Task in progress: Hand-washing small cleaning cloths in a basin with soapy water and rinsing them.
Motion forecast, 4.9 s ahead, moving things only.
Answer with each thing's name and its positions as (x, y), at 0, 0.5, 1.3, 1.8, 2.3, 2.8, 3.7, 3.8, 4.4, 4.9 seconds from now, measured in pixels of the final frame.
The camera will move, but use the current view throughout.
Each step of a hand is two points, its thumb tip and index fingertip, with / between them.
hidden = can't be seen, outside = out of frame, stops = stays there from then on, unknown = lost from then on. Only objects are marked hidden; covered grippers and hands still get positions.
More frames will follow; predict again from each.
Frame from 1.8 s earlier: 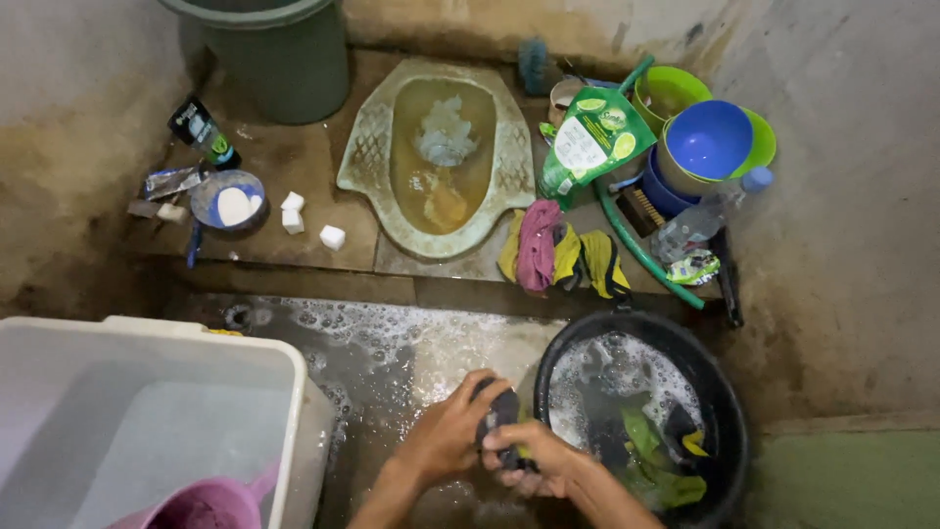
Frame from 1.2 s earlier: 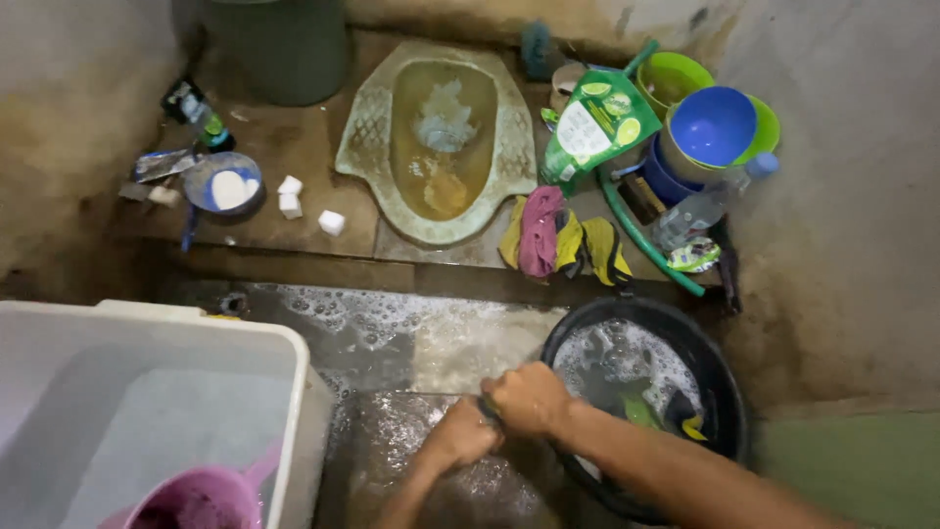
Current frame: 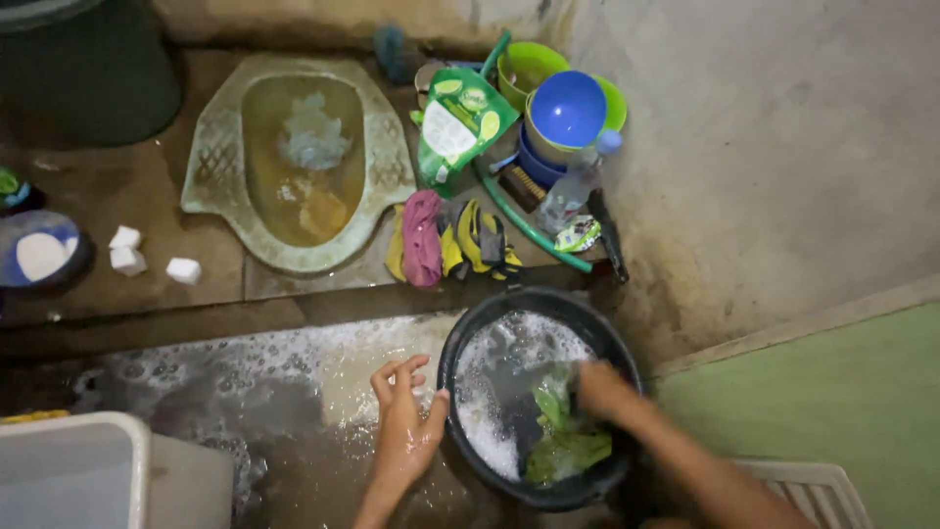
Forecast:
grey and yellow cloth: (577, 394) (596, 347) (496, 402) (369, 414) (390, 413) (390, 464) (383, 246) (383, 244) (378, 250) (378, 250)
bright green cloth: (551, 407) (551, 407) (551, 407) (551, 407) (551, 407) (551, 407) (551, 407) (551, 407) (563, 427) (584, 337)
left hand: (445, 391)/(429, 360) (440, 394)/(432, 364) (502, 450)/(457, 341) (380, 399)/(382, 359) (365, 464)/(384, 383) (373, 451)/(379, 433) (365, 466)/(350, 402) (366, 462)/(355, 408) (399, 461)/(395, 421) (410, 456)/(412, 419)
right hand: (593, 391)/(568, 366) (634, 336)/(611, 323) (519, 380)/(505, 348) (418, 395)/(409, 381) (407, 441)/(405, 445) (394, 488)/(393, 492) (371, 281)/(385, 240) (370, 296)/(380, 249) (562, 388)/(558, 386) (608, 320)/(611, 313)

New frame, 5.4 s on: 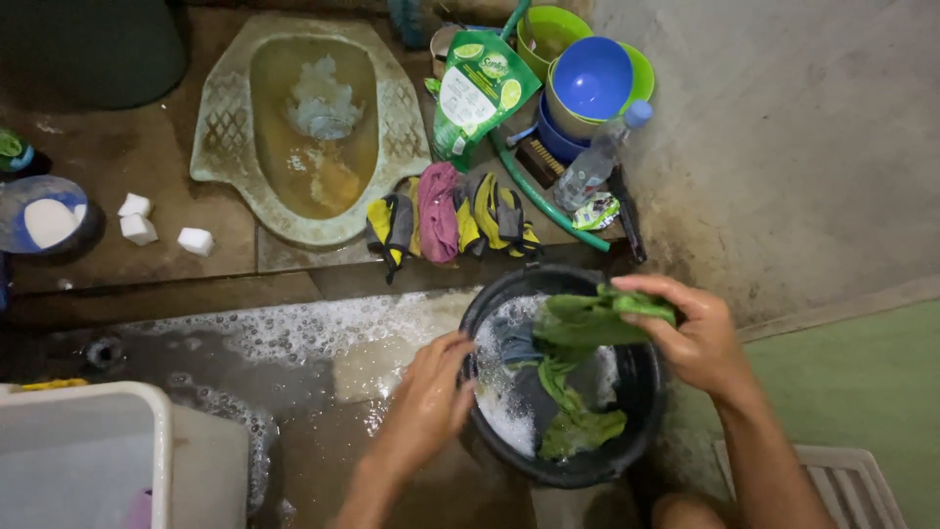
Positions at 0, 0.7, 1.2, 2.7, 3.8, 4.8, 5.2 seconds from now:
bright green cloth: (590, 323) (624, 358) (531, 365) (362, 391) (394, 418) (400, 400) (540, 177)
left hand: (472, 388)/(472, 343) (551, 333)/(562, 319) (501, 331)/(497, 299) (327, 346)/(353, 344) (376, 415)/(383, 402) (424, 421)/(414, 394) (376, 470)/(365, 440)
right hand: (629, 316)/(618, 288) (710, 332)/(694, 325) (543, 371)/(537, 344) (412, 406)/(411, 362) (394, 445)/(387, 441) (400, 363)/(396, 359) (541, 211)/(559, 174)

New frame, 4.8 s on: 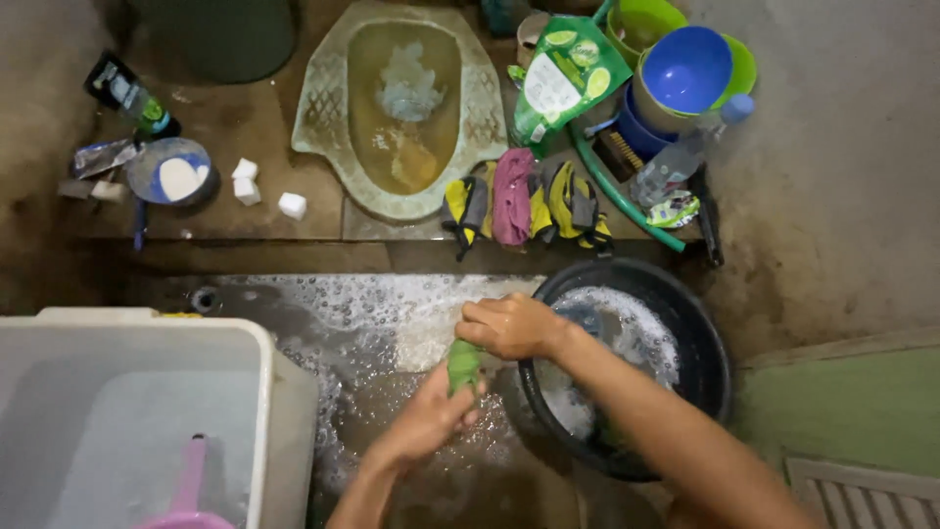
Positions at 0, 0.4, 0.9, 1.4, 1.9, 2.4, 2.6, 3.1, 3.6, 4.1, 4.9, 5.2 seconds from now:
bright green cloth: (464, 366) (623, 163) (611, 197) stops
olive green cloth: (642, 419) (642, 419) (623, 413) (678, 374) (686, 367) (672, 344) (698, 332) (778, 313) (614, 337) (605, 329) (514, 309) (424, 344)
left hand: (487, 388)/(478, 362) (432, 430)/(422, 402) (464, 405)/(464, 375) (473, 403)/(470, 368) (664, 393)/(642, 321) (613, 348)/(630, 320) (624, 332)/(635, 305) (731, 344)/(750, 292) (553, 370)/(570, 319) (494, 376)/(513, 336) (485, 342)/(494, 312) (422, 342)/(399, 297)
right hand: (466, 332)/(462, 328) (619, 199)/(642, 161) (639, 424)/(646, 407) (735, 357)/(707, 351) (709, 344)/(668, 329) (661, 349)/(657, 334) (696, 333)/(702, 317) (661, 350)/(682, 294) (610, 324)/(648, 313) (630, 328)/(624, 325) (543, 303)/(544, 274) (463, 388)/(472, 313)

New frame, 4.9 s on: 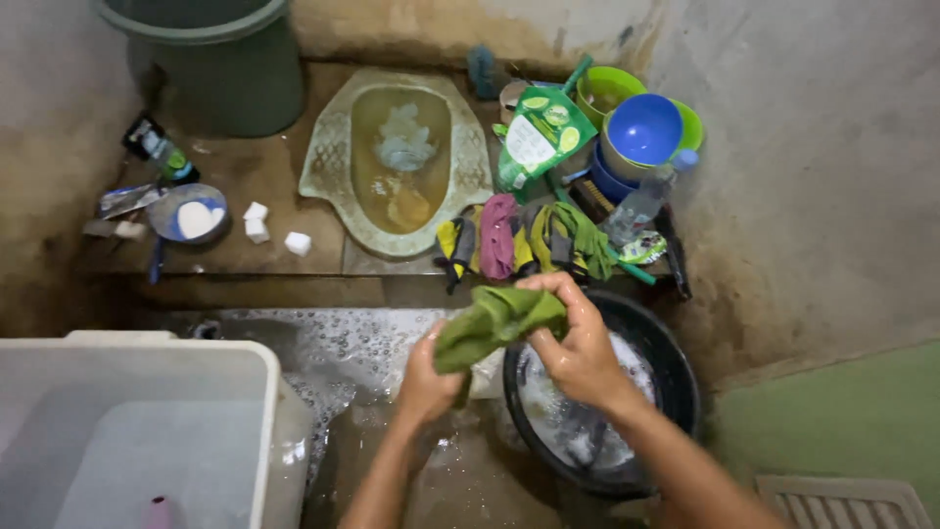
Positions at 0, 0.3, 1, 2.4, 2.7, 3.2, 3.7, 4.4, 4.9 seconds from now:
olive green cloth: (495, 325) (418, 367) (455, 410) (480, 363) (585, 201) (578, 229) stops
black and pale lime cloth: hidden hidden hidden hidden hidden hidden (638, 401) (736, 365) (703, 360)
left hand: (472, 364)/(480, 335) (415, 367)/(393, 327) (429, 393)/(443, 354) (481, 409)/(453, 373) (467, 457)/(461, 413) (455, 436)/(456, 410) (467, 432)/(465, 399) (607, 409)/(603, 348) (595, 381)/(590, 343)
right hand: (521, 323)/(522, 298) (452, 409)/(461, 340) (444, 425)/(425, 428) (493, 363)/(494, 335) (570, 230)/(601, 205) (604, 377)/(614, 367) (649, 435)/(651, 393) (834, 327)/(825, 334) (807, 317)/(827, 328)

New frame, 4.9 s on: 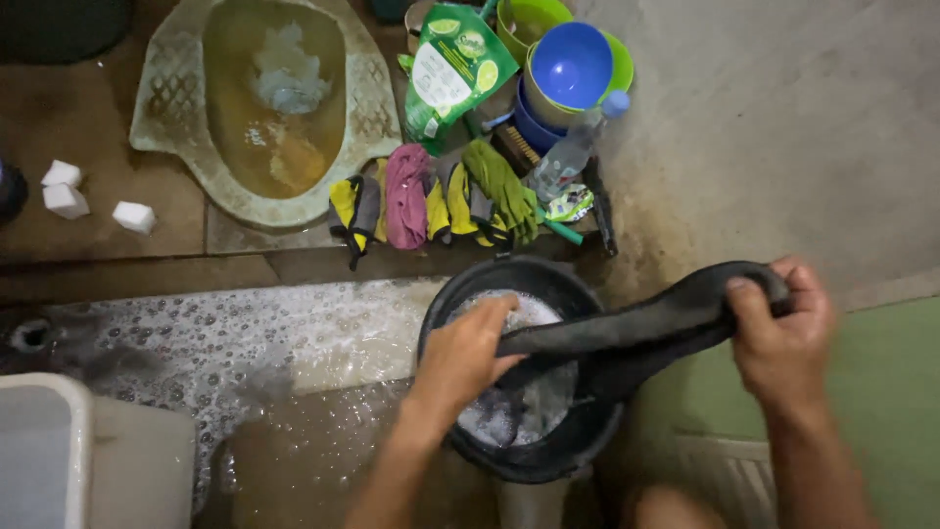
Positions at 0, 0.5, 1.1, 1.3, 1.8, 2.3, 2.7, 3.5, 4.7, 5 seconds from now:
black and pale lime cloth: (632, 332) (501, 366) (550, 315) (550, 293) (354, 317) (266, 359) (345, 358) (310, 376) (312, 333) (456, 158)
left hand: (520, 359)/(515, 318) (479, 391)/(485, 397) (507, 315)/(522, 281) (511, 292)/(530, 281) (380, 403)/(364, 362) (220, 337)/(267, 314) (332, 335)/(308, 313) (232, 339)/(300, 303) (278, 305)/(268, 316) (329, 331)/(308, 318)
right hand: (736, 283)/(755, 293) (520, 415)/(495, 377) (577, 301)/(560, 294) (528, 297)/(509, 237) (387, 242)/(377, 253) (339, 374)/(312, 347) (311, 359)/(323, 324) (319, 398)/(300, 411) (333, 356)/(329, 308) (428, 201)/(470, 161)

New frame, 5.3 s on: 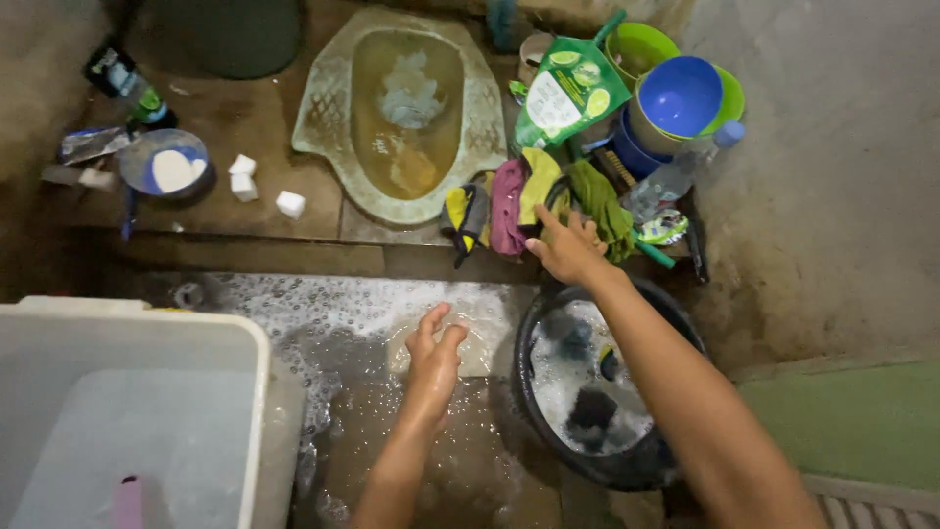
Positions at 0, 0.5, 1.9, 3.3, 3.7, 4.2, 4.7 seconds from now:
dark grey and yellow cloth: (608, 363) (608, 362) (694, 389) (571, 361) (559, 351) (454, 338) (451, 372)
left hand: (464, 330)/(447, 312) (488, 338)/(480, 321) (604, 395)/(613, 369) (560, 360)/(568, 352) (564, 367)/(558, 336) (463, 411)/(453, 369) (438, 344)/(435, 321)
right hand: (531, 242)/(541, 208) (606, 382)/(603, 363) (794, 380)/(754, 356) (587, 362)/(589, 360) (568, 338)/(548, 328) (473, 289)/(452, 328) (489, 360)/(461, 317)

